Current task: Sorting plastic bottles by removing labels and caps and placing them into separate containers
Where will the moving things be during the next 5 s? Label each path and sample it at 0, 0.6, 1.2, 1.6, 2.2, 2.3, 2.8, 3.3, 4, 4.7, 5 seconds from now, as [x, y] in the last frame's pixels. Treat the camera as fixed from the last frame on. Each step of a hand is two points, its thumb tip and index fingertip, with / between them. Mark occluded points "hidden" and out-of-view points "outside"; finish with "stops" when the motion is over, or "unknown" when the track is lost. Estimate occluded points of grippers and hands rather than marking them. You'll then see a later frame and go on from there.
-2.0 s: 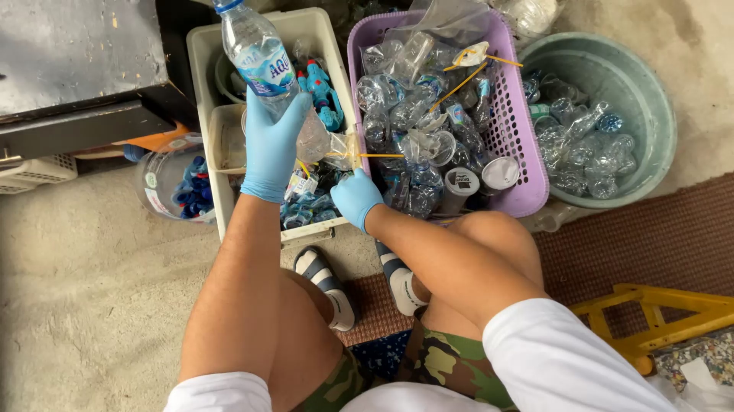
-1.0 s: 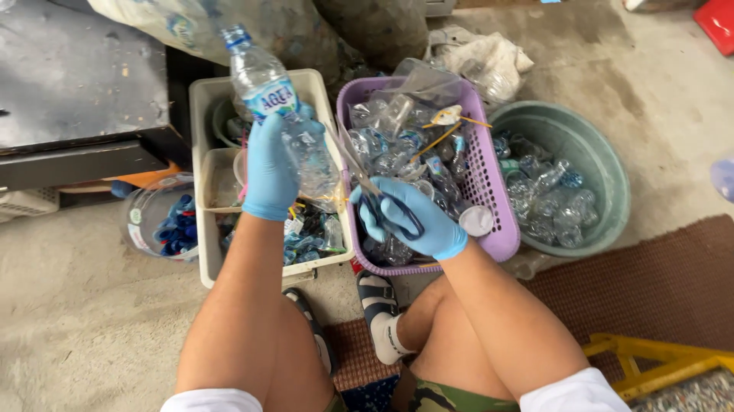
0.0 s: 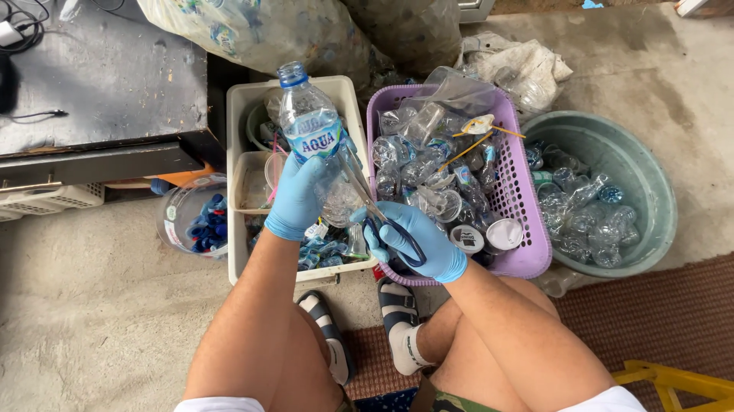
clear plastic Aqua bottle: [318, 143] [318, 147] [249, 131] [275, 131] [372, 166] [374, 166] [369, 172] [370, 175] [369, 175] [370, 167] [374, 166]
dark-handled scissors: [374, 213] [372, 214] [367, 232] [353, 249] hidden hidden hidden hidden hidden hidden hidden
blue Aqua label: [314, 138] [315, 144] [239, 115] [271, 122] [371, 160] [373, 160] [369, 170] [369, 170] [367, 170] [361, 164] [359, 162]
left hand: [322, 156]/[322, 128] [322, 162]/[323, 138] [255, 123]/[257, 111] [284, 131]/[286, 121] [373, 170]/[353, 137] [380, 178]/[343, 135] [358, 171]/[349, 180] [339, 166]/[341, 166] [342, 164]/[340, 167] [339, 163]/[345, 162] [348, 168]/[345, 164]
right hand: [377, 226]/[363, 225] [370, 233]/[364, 222] [376, 239]/[375, 230] [363, 245]/[365, 246] [359, 202]/[380, 147] [365, 194]/[384, 146] [358, 202]/[385, 150] [357, 204]/[380, 153] [357, 206]/[379, 152] [360, 204]/[388, 144] [359, 201]/[384, 146]

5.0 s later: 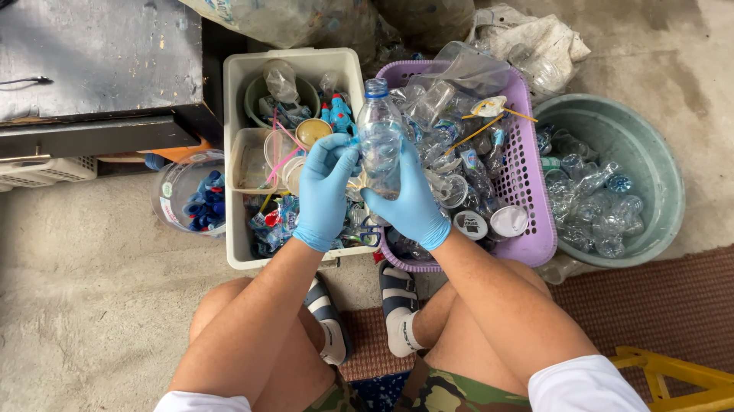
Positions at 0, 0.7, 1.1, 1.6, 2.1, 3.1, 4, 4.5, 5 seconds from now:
clear plastic Aqua bottle: [381, 147] [373, 150] [373, 155] [380, 154] [374, 154] [420, 135] [581, 166] [579, 196] [585, 189]
blue Aqua label: [365, 142] [354, 141] [348, 138] [350, 137] [343, 139] hidden hidden hidden hidden
left hand: [354, 148]/[351, 143] [346, 147]/[343, 144] [340, 143]/[343, 133] [342, 144]/[347, 135] [343, 147]/[348, 147] [328, 179]/[323, 170] [427, 168]/[419, 155] [446, 169]/[433, 161] [436, 167]/[429, 153]
right hand: [363, 184]/[392, 125] [368, 181]/[386, 132] [370, 185]/[381, 135] [389, 173]/[392, 127] [395, 173]/[392, 129] [405, 151]/[415, 115] [587, 162]/[579, 170] [564, 207]/[588, 211] [574, 200]/[601, 206]

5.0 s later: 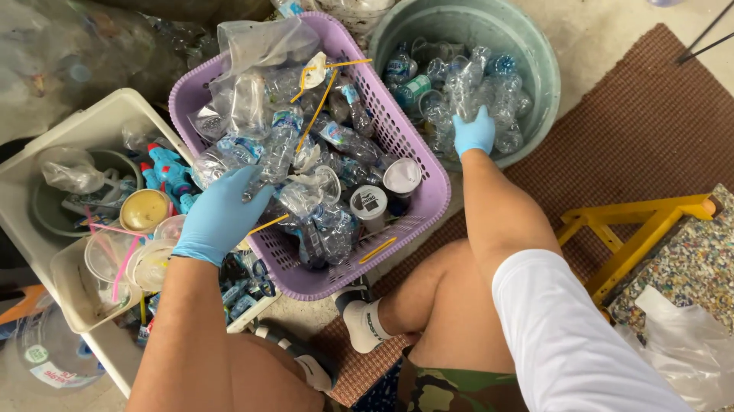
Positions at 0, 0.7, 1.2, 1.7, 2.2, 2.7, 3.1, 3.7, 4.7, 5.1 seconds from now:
clear plastic Aqua bottle: [279, 147] [279, 147] [291, 149] [309, 153] [249, 259] [160, 315] [162, 280] [184, 255] [188, 253] [190, 255]
blue bottle cap: hidden hidden hidden [251, 107] [142, 256] [48, 362] [61, 340] [92, 293] [2, 330] hidden
blue Aqua label: hidden hidden hidden [286, 145] [242, 287] [165, 343] [158, 300] [180, 271] [182, 276] [180, 282]
left hand: [271, 191]/[259, 176] [271, 201]/[259, 195] [266, 202]/[253, 182] [247, 172]/[233, 149] [149, 273]/[122, 244] [48, 386]/[8, 368] [86, 343]/[52, 324] [102, 293]/[88, 276] [5, 318]/[4, 310] [37, 368]/[44, 361]
right hand: [454, 115]/[482, 106] [273, 142]/[290, 141] [253, 146]/[302, 129] [301, 191]/[308, 160] [244, 351]/[224, 249] [168, 393]/[104, 340] [165, 325]/[116, 288] [189, 294]/[154, 252] [194, 292]/[143, 256] [189, 306]/[153, 264]

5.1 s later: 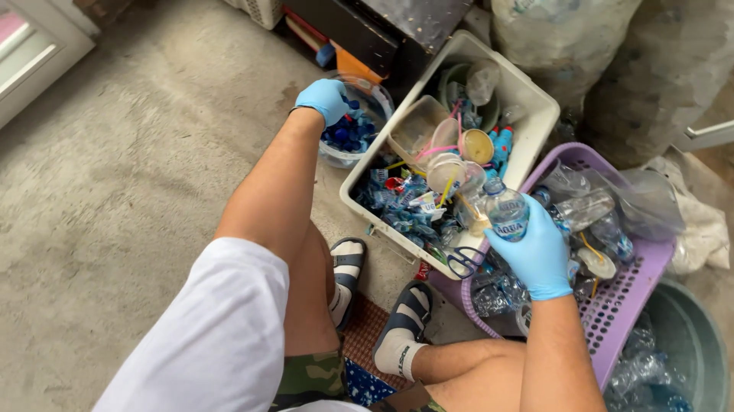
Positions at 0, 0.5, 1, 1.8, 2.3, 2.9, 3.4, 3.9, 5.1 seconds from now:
dark-handled scissors: [455, 256] [455, 256] [455, 256] [464, 258] [470, 259] [558, 240] [515, 248] [510, 251] [464, 240]
clear plastic Aqua bottle: [502, 212] [505, 210] [542, 215] [510, 181] [504, 167] [511, 155] [518, 159] [515, 169] [481, 147]
blue Aqua label: [509, 223] [508, 219] [538, 215] [518, 175] [512, 160] [517, 137] [526, 136] [520, 157] hidden
left hand: [345, 105]/[344, 106] [370, 92]/[356, 98] [522, 256]/[545, 207] [510, 204]/[509, 163] [505, 186]/[509, 141] [510, 152]/[526, 143] [518, 163]/[536, 142] [513, 186]/[531, 153] [498, 125]/[494, 106]
right hand: [488, 233]/[515, 198] [484, 227]/[515, 191] [512, 217]/[552, 201] [455, 263]/[447, 256] [496, 270]/[488, 272] [537, 272]/[543, 231] [531, 262]/[486, 244] [522, 285]/[482, 244] [468, 254]/[475, 245]

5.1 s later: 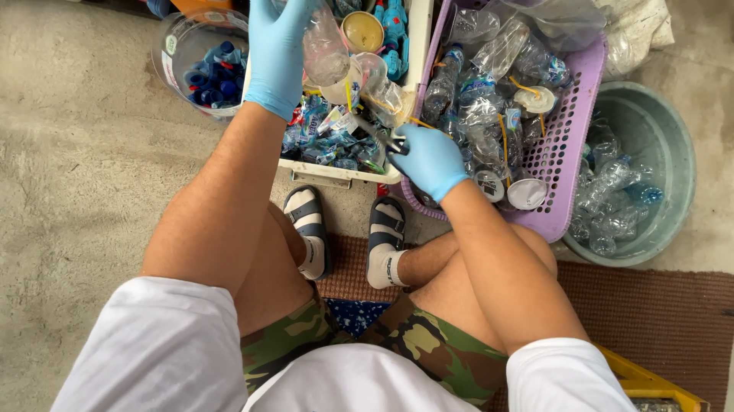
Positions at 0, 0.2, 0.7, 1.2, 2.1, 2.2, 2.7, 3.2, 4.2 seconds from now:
dark-handled scissors: [384, 140] [383, 162] [393, 161] stops
clear plastic Aqua bottle: [315, 29] [325, 33] [406, 65] [429, 72] [423, 83] [422, 85] [430, 83] [426, 82] [415, 85]
blue Aqua label: hidden hidden [410, 51] [430, 65] [427, 79] [426, 79] [432, 77] [429, 71] [412, 72]
left hand: outside outside [406, 72]/[399, 38] [419, 80]/[406, 65] [412, 77]/[405, 65] [402, 65]/[401, 64] [407, 74]/[404, 60] [402, 72]/[401, 62] [385, 59]/[393, 65]
right hand: [391, 153]/[397, 140] [392, 161]/[395, 157] [404, 130]/[446, 50] [390, 129]/[436, 60] [392, 138]/[455, 60] [394, 139]/[449, 60] [409, 135]/[431, 62] [416, 137]/[428, 62] [399, 121]/[420, 68]

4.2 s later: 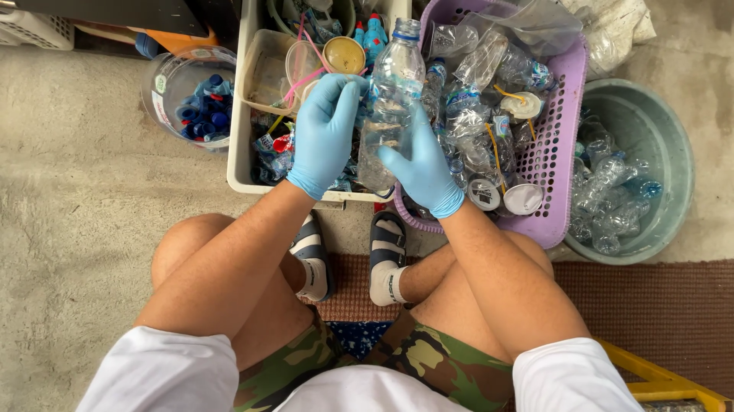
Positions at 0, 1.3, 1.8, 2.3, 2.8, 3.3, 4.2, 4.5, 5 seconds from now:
clear plastic Aqua bottle: [392, 108] [397, 95] [400, 89] [402, 101] [400, 103] [397, 103] [400, 106] [399, 110] [390, 105]
blue Aqua label: [388, 96] [387, 93] [387, 91] [388, 96] [384, 96] [380, 101] [391, 96] [393, 105] [373, 110]
left hand: [359, 87]/[367, 92] [364, 90]/[356, 89] [377, 106]/[375, 105] [373, 103]/[374, 98] [364, 101]/[366, 104] [382, 106]/[371, 97] [329, 121]/[325, 110] [364, 87]/[376, 83] [363, 98]/[363, 98]
right hand: [380, 144]/[396, 91] [387, 131]/[416, 79] [379, 131]/[424, 77] [395, 135]/[414, 79] [395, 138]/[416, 81] [395, 135]/[411, 76] [414, 123]/[413, 84] [419, 134]/[391, 91] [390, 133]/[402, 82]

